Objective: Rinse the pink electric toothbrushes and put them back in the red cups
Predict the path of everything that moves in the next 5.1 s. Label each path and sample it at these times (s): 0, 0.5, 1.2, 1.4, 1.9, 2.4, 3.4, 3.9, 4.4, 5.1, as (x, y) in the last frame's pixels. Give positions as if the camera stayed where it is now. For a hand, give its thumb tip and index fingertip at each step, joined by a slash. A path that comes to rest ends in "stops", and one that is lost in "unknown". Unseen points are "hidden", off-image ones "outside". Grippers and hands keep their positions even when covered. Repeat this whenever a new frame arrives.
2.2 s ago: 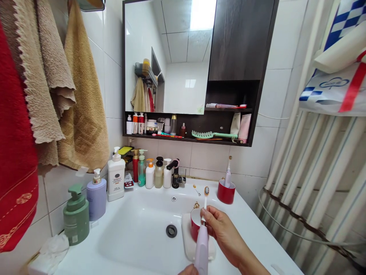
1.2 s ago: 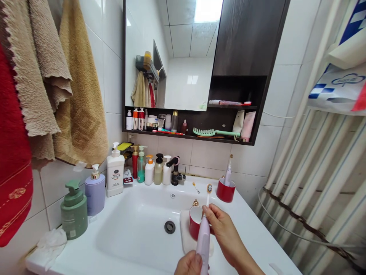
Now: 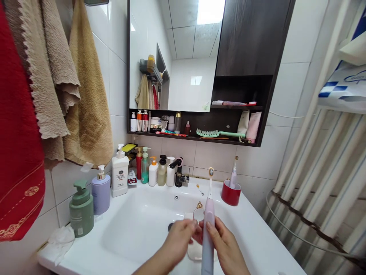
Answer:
pink-to-blue electric toothbrush: (209, 225) (202, 233) (205, 226) (205, 225) (207, 222) (208, 220) (215, 189) (214, 185) (215, 171) (215, 172)
red cup with gold ornament: (198, 219) (198, 219) (198, 219) (198, 219) (198, 219) (198, 219) (205, 224) (213, 199) (215, 185) (212, 187)
left hand: (198, 217)/(204, 230) (198, 191)/(202, 196) (204, 191)/(205, 197) (203, 190)/(205, 194) (203, 191)/(207, 195) (204, 188)/(208, 191) (204, 215)/(202, 205) (210, 202)/(211, 199) (212, 185)/(214, 184) unknown
right hand: (205, 221)/(200, 219) (201, 233)/(193, 228) (202, 223)/(196, 224) (204, 223)/(197, 226) (206, 223)/(199, 221) (207, 220)/(199, 216) (213, 191)/(212, 185) (213, 185)/(210, 186) (216, 175)/(215, 173) (220, 183)/(219, 175)

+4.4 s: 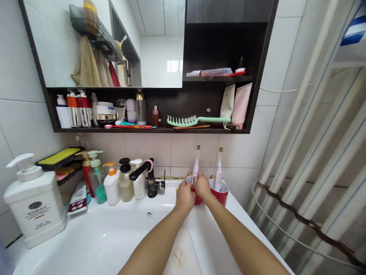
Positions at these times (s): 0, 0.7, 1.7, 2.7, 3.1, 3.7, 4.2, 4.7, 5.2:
pink patterned electric toothbrush: (218, 176) (218, 176) (218, 176) (218, 176) (219, 216) outside hidden hidden hidden
red cup with gold ornament: (218, 194) (218, 194) hidden (214, 200) (219, 240) outside hidden hidden hidden
right hand: (196, 177)/(196, 172) (201, 206)/(199, 186) (215, 253)/(179, 231) (215, 195)/(218, 190) (224, 238)/(224, 236) outside outside outside outside

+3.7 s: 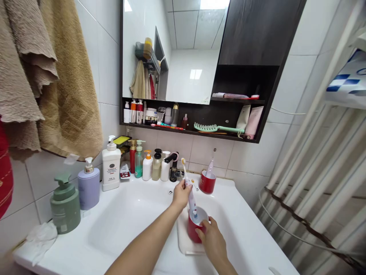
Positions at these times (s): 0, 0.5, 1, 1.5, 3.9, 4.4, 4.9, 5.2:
pink patterned electric toothbrush: (192, 202) (185, 246) (188, 253) (193, 248) outside outside outside outside
red cup with gold ornament: (197, 226) (196, 238) stops
left hand: (192, 185)/(191, 184) (193, 215)/(197, 222) (186, 225)/(196, 242) (186, 225)/(198, 248) unknown
right hand: (201, 229)/(200, 230) (192, 201)/(186, 201) (195, 206)/(190, 208) (197, 204)/(192, 207) (206, 208)/(203, 212) (211, 212)/(202, 218) (212, 212)/(207, 226) (211, 212)/(205, 225)

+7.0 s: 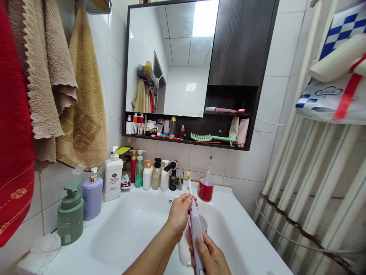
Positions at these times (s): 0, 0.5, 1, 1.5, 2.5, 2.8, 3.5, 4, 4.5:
pink-to-blue electric toothbrush: (208, 176) (208, 176) (208, 176) (208, 176) (206, 198) (203, 206) (186, 225) (186, 224) (189, 222)
pink patterned electric toothbrush: (196, 231) (205, 200) (223, 199) (229, 180) (223, 180) stops
red cup with gold ornament: (206, 190) (206, 190) (206, 190) (206, 190) (202, 230) (199, 229) stops
red cup with gold ornament: (203, 228) (199, 234) (222, 221) (228, 195) (224, 196) stops
left hand: (193, 196)/(196, 203) (192, 232)/(194, 217) (218, 222)/(218, 218) (227, 195)/(226, 187) (202, 241)/(205, 234) (191, 199)/(194, 200) (183, 194)/(185, 200) (182, 190)/(185, 195) (185, 189)/(187, 194)
right hand: (196, 236)/(188, 232) (203, 201)/(202, 199) (221, 202)/(217, 202) (226, 182)/(224, 185) (205, 191)/(204, 195) (201, 202)/(198, 207) (185, 223)/(181, 233) (185, 227)/(180, 232) (187, 227)/(182, 229)

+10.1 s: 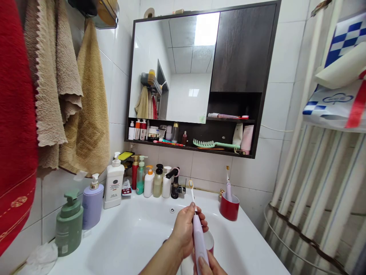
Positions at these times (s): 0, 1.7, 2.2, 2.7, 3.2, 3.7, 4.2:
left hand: (192, 199)/(198, 211) (196, 200)/(202, 209) (204, 204)/(204, 210) (194, 202)/(199, 206) (198, 201)/(199, 203) (197, 200)/(198, 203) (194, 195)/(196, 198)

